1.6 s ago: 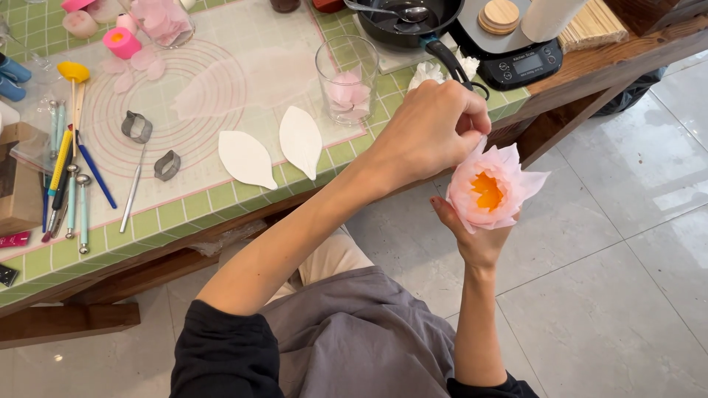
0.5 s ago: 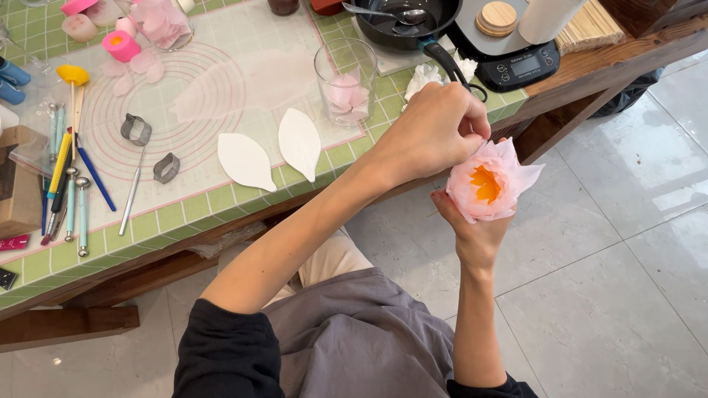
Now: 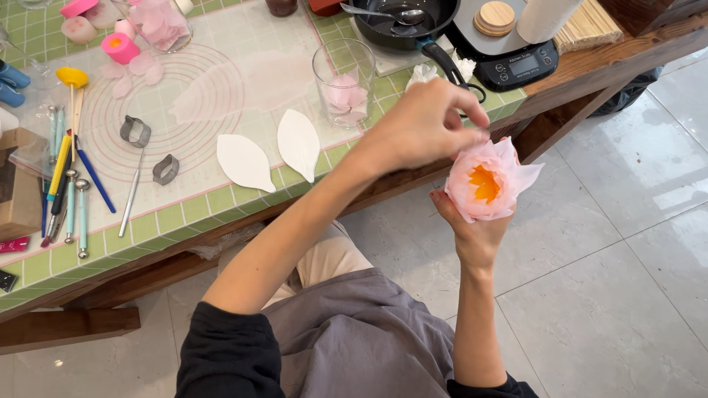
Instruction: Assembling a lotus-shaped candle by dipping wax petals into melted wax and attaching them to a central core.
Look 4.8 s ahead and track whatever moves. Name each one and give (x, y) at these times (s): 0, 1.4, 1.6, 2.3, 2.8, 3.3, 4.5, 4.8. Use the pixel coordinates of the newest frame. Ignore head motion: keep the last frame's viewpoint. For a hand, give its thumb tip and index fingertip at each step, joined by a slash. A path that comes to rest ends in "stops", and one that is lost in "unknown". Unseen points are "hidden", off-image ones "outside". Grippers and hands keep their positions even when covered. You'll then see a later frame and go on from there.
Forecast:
pink wax lotus flower: (486, 182) (484, 181) (481, 179) (488, 169) (510, 163) (479, 150) (478, 149) (489, 143)
pink wax petal: (481, 145) (470, 145) (465, 143) (445, 114) (418, 64) (396, 23) stops
pink wax petal: hidden hidden hidden hidden hidden hidden outside (378, 19)
left hand: (480, 140)/(479, 125) (467, 138)/(472, 119) (460, 136)/(462, 132) (438, 93)/(440, 92) (393, 11)/outside (357, 90)/(365, 86) outside (373, 10)/outside
right hand: (432, 193)/(466, 163) (434, 192)/(469, 158) (433, 192)/(459, 168) (440, 181)/(473, 137) (468, 174)/(495, 144) (449, 172)/(467, 138) (449, 170)/(466, 134) (459, 162)/(479, 128)

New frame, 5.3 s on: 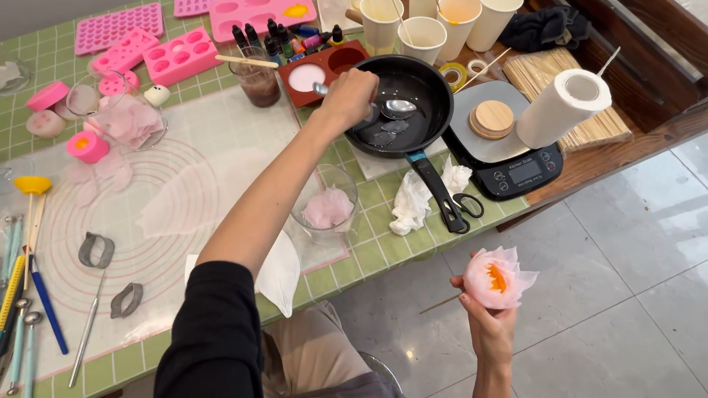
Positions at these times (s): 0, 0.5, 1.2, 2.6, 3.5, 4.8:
pink wax lotus flower: (496, 279) (497, 279) (476, 321) (467, 381) (463, 376) (467, 361)
pink wax petal: (367, 114) (372, 118) (382, 127) (450, 365) (450, 372) (452, 347)
left hand: (358, 104)/(368, 99) (359, 106)/(367, 100) (376, 115)/(370, 111) (448, 351)/(452, 339) (441, 360)/(455, 351) (452, 345)/(449, 330)
right hand: (463, 298)/(484, 257) (462, 298)/(484, 258) (438, 347)/(468, 285) outside/(440, 353) outside/(437, 354) (423, 386)/(443, 342)

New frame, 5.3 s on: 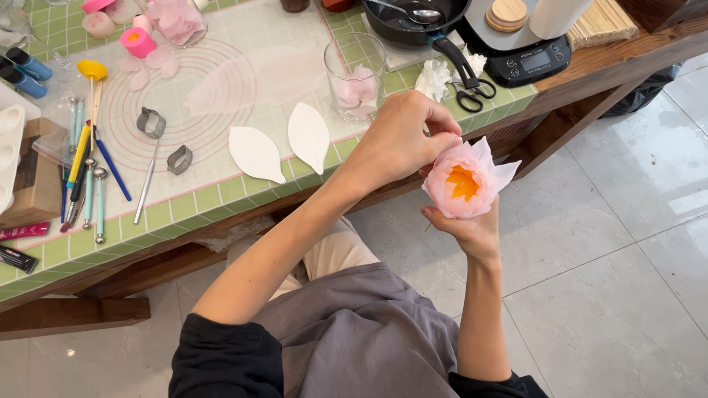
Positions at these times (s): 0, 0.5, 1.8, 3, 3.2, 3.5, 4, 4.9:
pink wax lotus flower: (465, 181) (466, 186) (446, 201) (431, 219) (445, 211) (465, 184) (435, 187) (434, 187)
pink wax petal: (451, 147) (447, 154) (419, 169) (395, 197) (416, 182) (463, 143) (431, 149) (439, 150)
left hand: (453, 141)/(452, 135) (451, 144)/(451, 136) (435, 145)/(437, 148) (469, 191)/(457, 189) (470, 157)/(477, 150) (429, 219)/(440, 147) (423, 213)/(416, 155) (413, 213)/(410, 156)
right hand: (425, 211)/(439, 168) (427, 220)/(437, 161) (417, 241)/(412, 196) (414, 264)/(399, 229) (421, 255)/(413, 204) (424, 220)/(448, 168) (404, 232)/(433, 148) (397, 213)/(420, 155)

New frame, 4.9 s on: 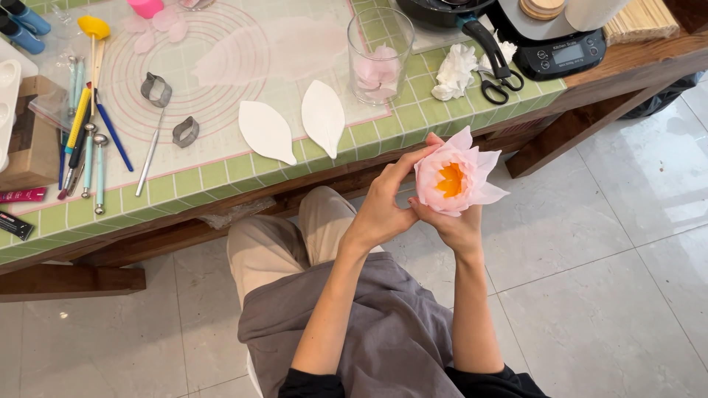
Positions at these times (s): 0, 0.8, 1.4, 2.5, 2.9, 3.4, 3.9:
pink wax lotus flower: (452, 178) (459, 176) (447, 171) (463, 168) (476, 166) (488, 162) (480, 163)
pink wax petal: (461, 139) (466, 136) (452, 132) (472, 131) (488, 130) (500, 128) (491, 130)
left hand: (427, 204)/(431, 144) (429, 203)/(435, 147) (432, 194)/(430, 146) (433, 193)/(444, 129) (382, 40)/(383, 35) (370, 89)/(358, 75) (373, 46)/(369, 44)
right hand: (410, 203)/(439, 144) (416, 203)/(440, 143) (410, 203)/(439, 138) (420, 193)/(443, 150) (431, 186)/(451, 144) (445, 182)/(464, 143) (436, 184)/(461, 143)

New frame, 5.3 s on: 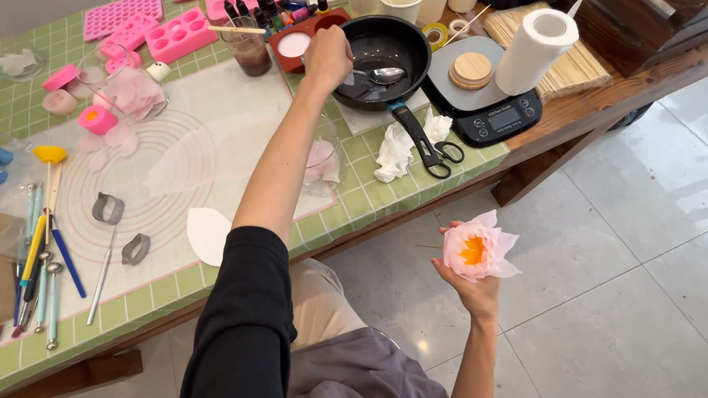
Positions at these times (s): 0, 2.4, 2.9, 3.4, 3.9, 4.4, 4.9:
pink wax lotus flower: (476, 250) (464, 271) (462, 305) (458, 301) (460, 293) (457, 302) (454, 300)
pink wax petal: (486, 220) (475, 234) (472, 265) (469, 264) (474, 257) (472, 266) (468, 265)
pink wax petal: (347, 80) hidden (421, 258) (425, 284) (431, 287) (429, 288) (422, 288)
right hand: (432, 263)/(455, 229) (417, 290)/(437, 246) (409, 319)/(460, 257) (409, 317)/(455, 262) (414, 310)/(449, 274) (410, 317)/(437, 278) (409, 312)/(432, 279)

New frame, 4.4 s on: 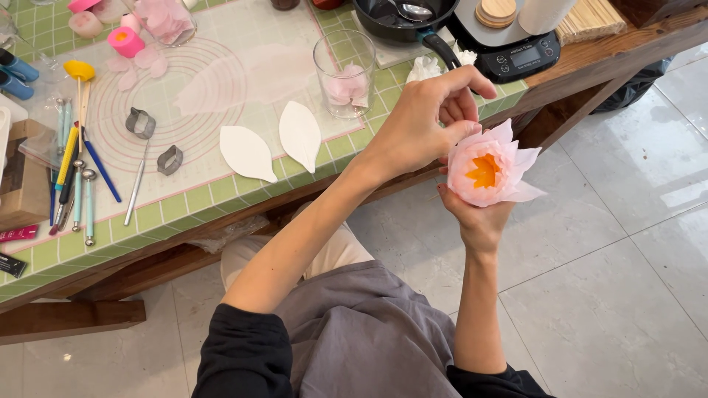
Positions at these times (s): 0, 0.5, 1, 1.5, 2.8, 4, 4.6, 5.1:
pink wax lotus flower: (486, 169) (482, 168) (481, 167) (479, 171) (479, 172) (477, 167) (486, 168) (458, 173)
pink wax petal: (502, 132) (499, 131) (497, 131) (496, 135) (492, 137) (489, 134) (502, 136) (480, 141)
pink wax petal: (467, 138) (459, 142) (461, 136) (462, 135) (459, 141) (458, 135) (472, 134) (448, 135)
left hand: (473, 126)/(486, 97) (477, 125)/(473, 102) (472, 124)/(470, 107) (466, 118)/(461, 104) (466, 130)/(469, 109) (450, 112)/(455, 104) (436, 187)/(435, 127) (441, 208)/(429, 152)
right hand: (440, 188)/(467, 150) (438, 185)/(462, 151) (437, 183)/(461, 152) (434, 186)/(461, 157) (434, 192)/(457, 158) (432, 189)/(463, 145) (437, 186)/(465, 152) (430, 211)/(455, 161)

